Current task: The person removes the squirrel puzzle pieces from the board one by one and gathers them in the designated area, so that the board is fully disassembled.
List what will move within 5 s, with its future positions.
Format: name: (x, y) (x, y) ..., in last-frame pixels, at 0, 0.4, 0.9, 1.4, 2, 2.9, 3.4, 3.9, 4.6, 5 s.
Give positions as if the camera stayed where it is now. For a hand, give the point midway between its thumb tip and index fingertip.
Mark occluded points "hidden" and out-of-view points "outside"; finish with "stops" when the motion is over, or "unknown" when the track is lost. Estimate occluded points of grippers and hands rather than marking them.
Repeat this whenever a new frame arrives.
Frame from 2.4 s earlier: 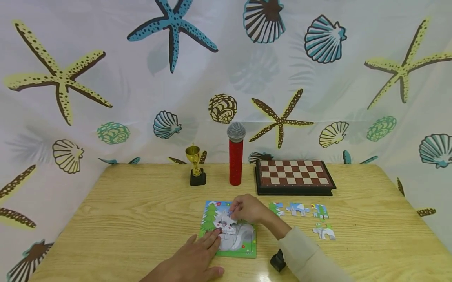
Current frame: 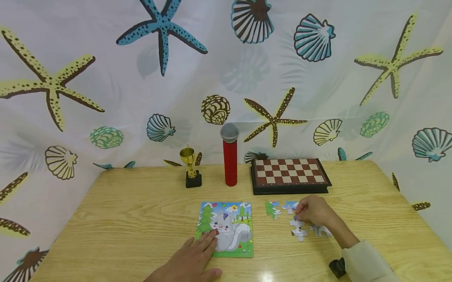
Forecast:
jigsaw piece with tree and squirrel's cheek: (207, 225) (207, 225) (207, 225) (207, 225) (207, 225) (208, 225) (227, 225) (257, 224) (275, 228) (277, 227)
right hand: (277, 208) (264, 202) (230, 207) (209, 212) (205, 214) (206, 212) (221, 212) (246, 210) (261, 214) (263, 214)

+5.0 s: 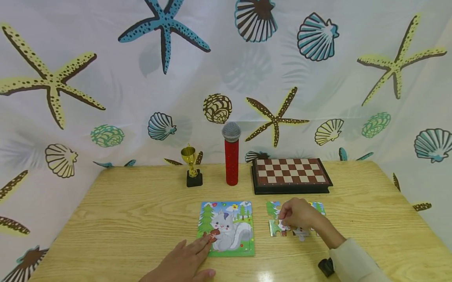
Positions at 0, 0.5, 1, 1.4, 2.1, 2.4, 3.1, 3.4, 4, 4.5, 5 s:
corner jigsaw piece with grass and tail base: (246, 246) (246, 246) (246, 246) (246, 246) (242, 242) (242, 242) (265, 237) (281, 241) (311, 246) (329, 252) (333, 253)
left hand: (203, 245) (205, 243) (214, 249) (215, 250) unknown
right hand: (264, 214) (260, 212) (243, 214) (233, 224) (229, 222) (229, 220) (248, 215) (262, 217) (287, 221) (302, 227) (306, 229)

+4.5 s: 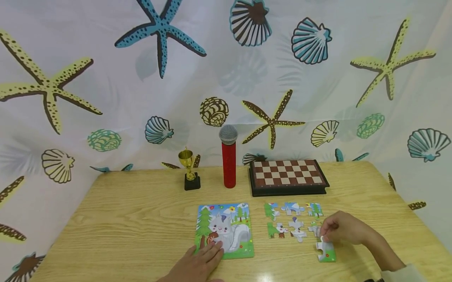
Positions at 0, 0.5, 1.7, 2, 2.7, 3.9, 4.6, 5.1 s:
jigsaw piece with squirrel's gray lower body: (227, 247) (227, 247) (227, 247) (227, 247) (225, 247) (244, 245) (283, 249) (301, 253)
left hand: (214, 253) (214, 253) (213, 250) (207, 250) (205, 251) unknown
right hand: (300, 228) (304, 230) (243, 220) (227, 226) (219, 230) (235, 225) (268, 229) (285, 234)

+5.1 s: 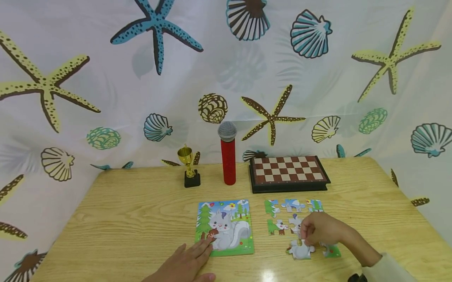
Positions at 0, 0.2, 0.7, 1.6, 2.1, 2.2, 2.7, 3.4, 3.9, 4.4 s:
corner jigsaw piece with tree trunk and acorn: (201, 238) (201, 238) (201, 238) (201, 238) (201, 238) (201, 238) (201, 245) (202, 244) (219, 241) (263, 246)
left hand: (204, 249) (204, 249) (204, 247) (201, 243) (190, 241) stops
right hand: (285, 231) (286, 233) (286, 231) (228, 222) (201, 222) (200, 222) (196, 225) (197, 222) (212, 221) (246, 223)

